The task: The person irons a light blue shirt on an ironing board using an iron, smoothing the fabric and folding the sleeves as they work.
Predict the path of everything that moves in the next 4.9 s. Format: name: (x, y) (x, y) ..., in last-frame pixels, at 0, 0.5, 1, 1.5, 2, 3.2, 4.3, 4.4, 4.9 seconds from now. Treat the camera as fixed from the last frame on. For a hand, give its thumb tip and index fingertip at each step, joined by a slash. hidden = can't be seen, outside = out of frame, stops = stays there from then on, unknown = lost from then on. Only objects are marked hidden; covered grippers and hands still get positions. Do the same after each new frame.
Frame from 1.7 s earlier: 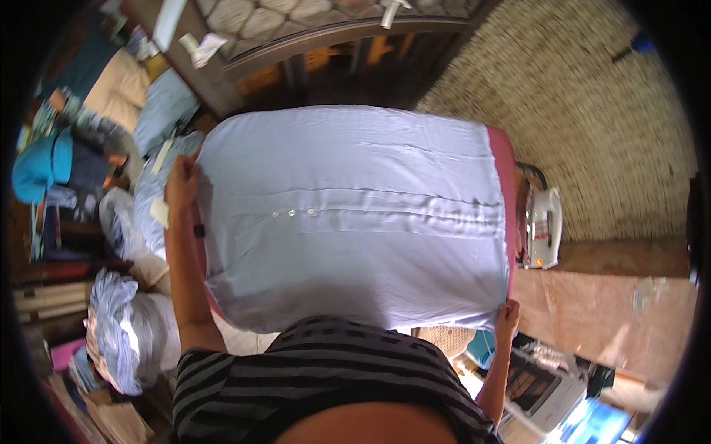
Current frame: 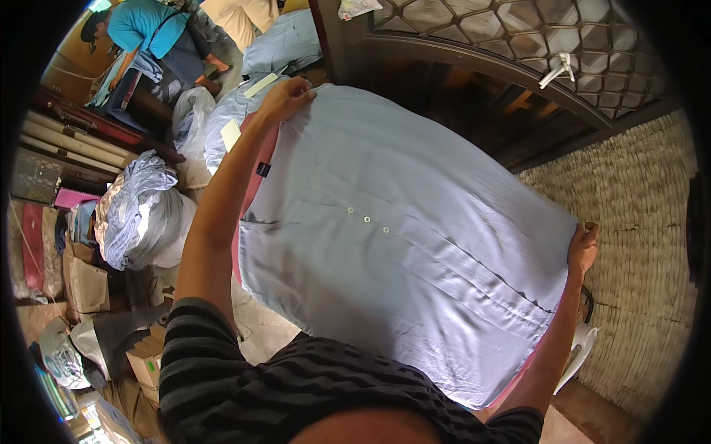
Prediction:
light blue shirt: (405, 239) (408, 239) (409, 235) (398, 232) (397, 226) (410, 235) (390, 227) (399, 213) (401, 208)
left hand: (316, 94)/(307, 92) (342, 85)/(333, 94) (331, 100)/(332, 83) (299, 131)/(302, 114) (290, 124)/(297, 119) (298, 204)/(299, 193) (262, 225)/(253, 212) stops
right hand: (582, 223)/(589, 225) (585, 228)/(595, 229) (582, 224)/(597, 224) (326, 183)/(325, 168) (326, 188)/(323, 184) (378, 219)/(378, 205) (318, 149)/(314, 138) (312, 127)/(307, 117) (305, 122)/(302, 115)

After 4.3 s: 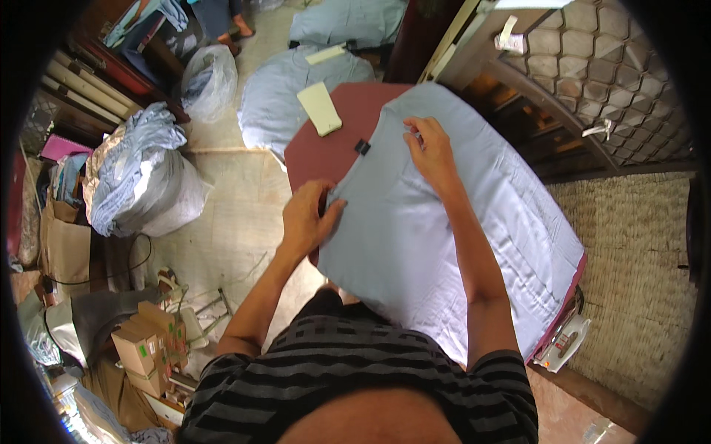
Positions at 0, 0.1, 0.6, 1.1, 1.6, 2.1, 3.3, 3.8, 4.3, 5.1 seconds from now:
light blue shirt: (439, 222) (448, 211) (452, 207) (453, 216) (451, 224) (448, 229) stops
white clothes iron: (563, 341) (563, 341) (563, 341) (563, 341) (563, 341) (563, 341) (558, 334) (559, 344) (511, 273) (500, 247)
left hand: (339, 205)/(329, 190) (341, 204)/(331, 189) (345, 200)/(337, 185) (412, 201)/(417, 168) (418, 216)/(424, 183) (414, 245)/(413, 207) (396, 213)/(397, 176) (462, 247)/(476, 218) (451, 243)/(454, 202) (445, 234)/(456, 204)
right hand: (409, 140)/(407, 129) (402, 118)/(400, 107) (394, 111)/(393, 103) (471, 239)/(484, 220) (493, 275)/(517, 263) (495, 271)/(518, 259) (563, 335)/(570, 340) (569, 343)/(566, 344) (518, 273)/(525, 277) (510, 248)/(520, 252)

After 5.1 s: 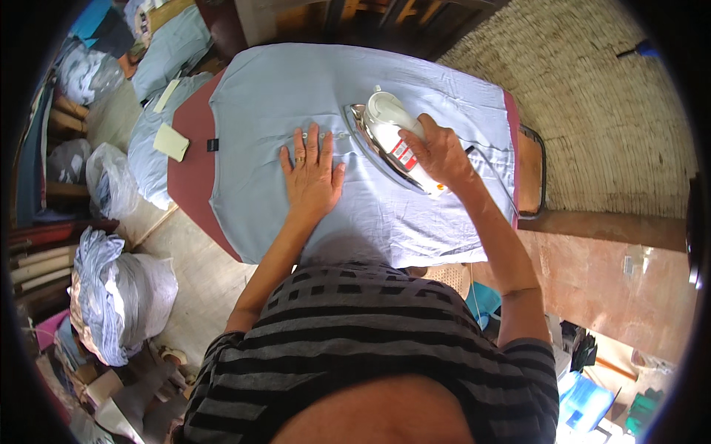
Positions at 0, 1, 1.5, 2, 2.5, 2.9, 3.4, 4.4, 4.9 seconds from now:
white clothes iron: (394, 142) (483, 205) (503, 168) (519, 194) (514, 184) (486, 174) (419, 149) (274, 106) (382, 98)
left hand: (340, 165)/(329, 133) (435, 177)/(443, 149) (432, 178)/(443, 148) (424, 174)/(435, 143) (421, 173)/(431, 141) (414, 202)/(408, 168) (264, 170)/(252, 160) (263, 167)/(254, 160) (251, 178)/(245, 169)
right hand: (405, 137)/(421, 133) (501, 207)/(500, 207) (522, 160)/(515, 165) (535, 183)/(538, 184) (529, 176)/(532, 171) (503, 165)/(504, 164) (425, 129)/(434, 131) (272, 95)/(287, 83) (376, 87)/(388, 83)

